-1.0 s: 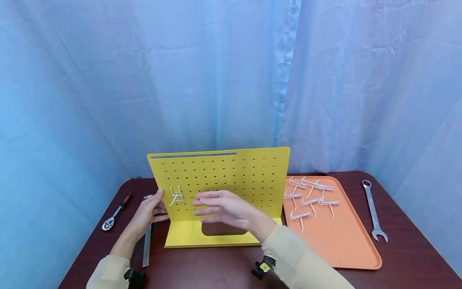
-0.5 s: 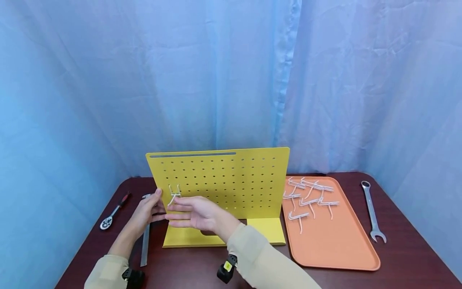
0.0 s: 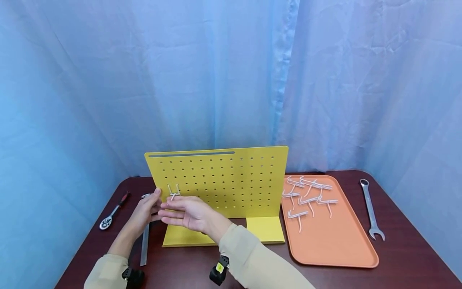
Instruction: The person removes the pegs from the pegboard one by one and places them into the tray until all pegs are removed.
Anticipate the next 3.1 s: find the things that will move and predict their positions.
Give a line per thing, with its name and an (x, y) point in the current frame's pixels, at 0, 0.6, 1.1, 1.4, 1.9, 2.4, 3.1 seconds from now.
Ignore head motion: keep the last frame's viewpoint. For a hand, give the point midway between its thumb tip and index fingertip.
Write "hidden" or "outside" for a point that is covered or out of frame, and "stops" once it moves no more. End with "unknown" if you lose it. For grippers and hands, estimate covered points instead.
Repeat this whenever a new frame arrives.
white pegboard hook: (174, 194) (174, 195) (174, 194) (173, 194) (170, 194) (188, 191) (254, 185)
right hand: (171, 200) (171, 200) (172, 200) (172, 200) (168, 203) (191, 203) (255, 196)

